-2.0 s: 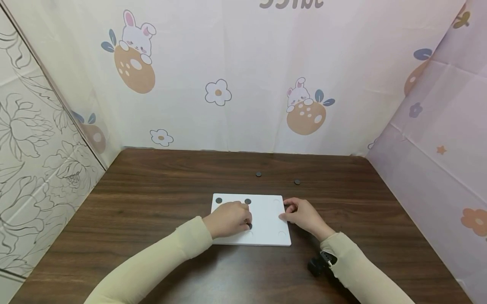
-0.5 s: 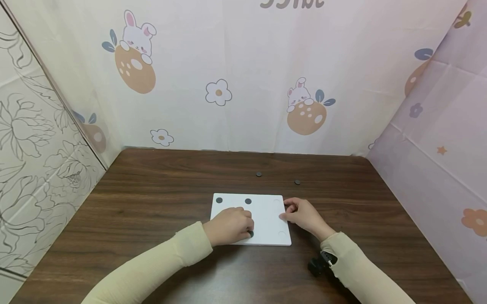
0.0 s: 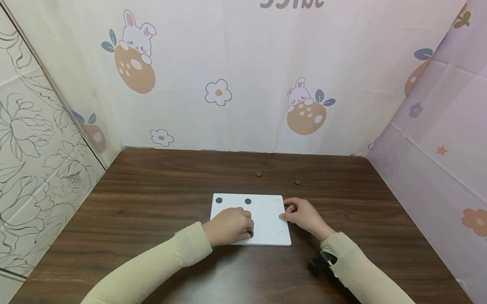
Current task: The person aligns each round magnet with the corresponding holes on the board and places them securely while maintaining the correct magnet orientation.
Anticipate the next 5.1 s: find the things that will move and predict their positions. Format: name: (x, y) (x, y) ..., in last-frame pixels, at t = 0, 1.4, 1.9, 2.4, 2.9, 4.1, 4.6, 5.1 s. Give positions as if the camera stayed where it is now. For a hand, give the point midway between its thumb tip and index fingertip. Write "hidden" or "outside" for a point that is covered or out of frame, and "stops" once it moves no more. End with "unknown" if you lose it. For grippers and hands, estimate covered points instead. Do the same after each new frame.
left hand: (255, 236) (247, 214) (231, 198) (223, 196) (222, 204) stops
right hand: (290, 211) (290, 211) (290, 211) (290, 211) (290, 211) (290, 211) (292, 204) (291, 188)

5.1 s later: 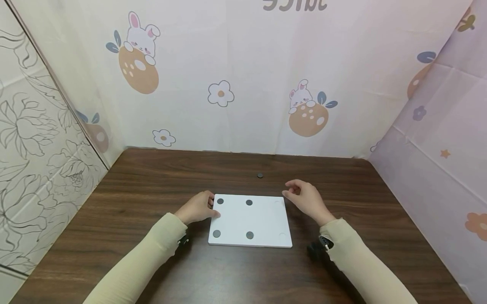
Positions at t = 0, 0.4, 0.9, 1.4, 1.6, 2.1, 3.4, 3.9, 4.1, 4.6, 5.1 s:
round dark gray magnet: (260, 176) (260, 176) (260, 176) (260, 176) (260, 176) (260, 175) (260, 176) (261, 177) (262, 177) (266, 180) (270, 185)
right hand: (293, 190) (289, 180) (282, 173) (275, 172) (273, 171) (270, 170) (268, 176) (269, 177) (271, 177) (275, 179) (278, 184)

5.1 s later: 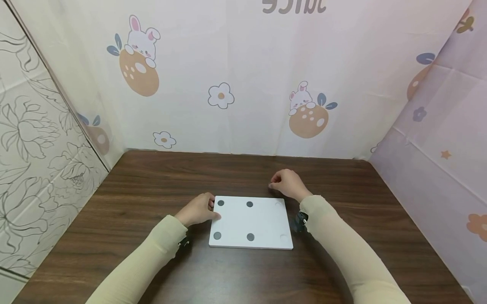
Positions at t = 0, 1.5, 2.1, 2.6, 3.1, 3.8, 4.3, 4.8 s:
round dark gray magnet: (270, 187) (278, 203) stops
right hand: (279, 186) (286, 206) (287, 206) (287, 206) (286, 206) (289, 201) (298, 191) (306, 186)

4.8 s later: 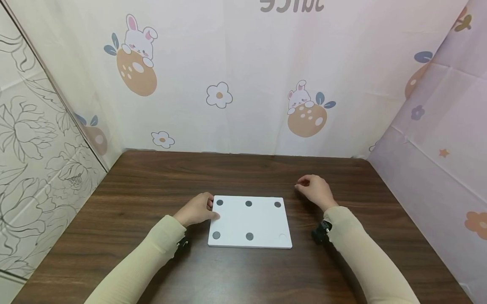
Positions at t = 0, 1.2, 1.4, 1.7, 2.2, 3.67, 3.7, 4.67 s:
round dark gray magnet: (298, 185) (297, 185) (298, 185) (297, 185) (296, 186) (286, 199) (286, 199) (282, 215)
right hand: (305, 185) (307, 184) (307, 185) (308, 185) (307, 187) (295, 201) (295, 201) (290, 219)

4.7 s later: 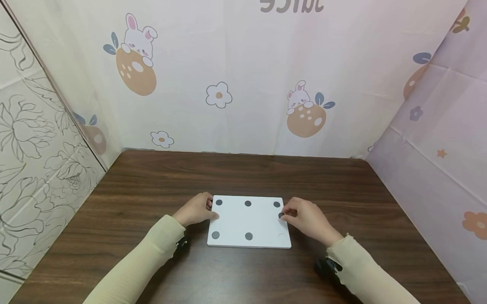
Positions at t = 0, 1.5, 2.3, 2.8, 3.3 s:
round dark gray magnet: (282, 215) (282, 235) stops
right hand: (290, 219) (290, 238) (290, 239) (290, 239) (290, 229)

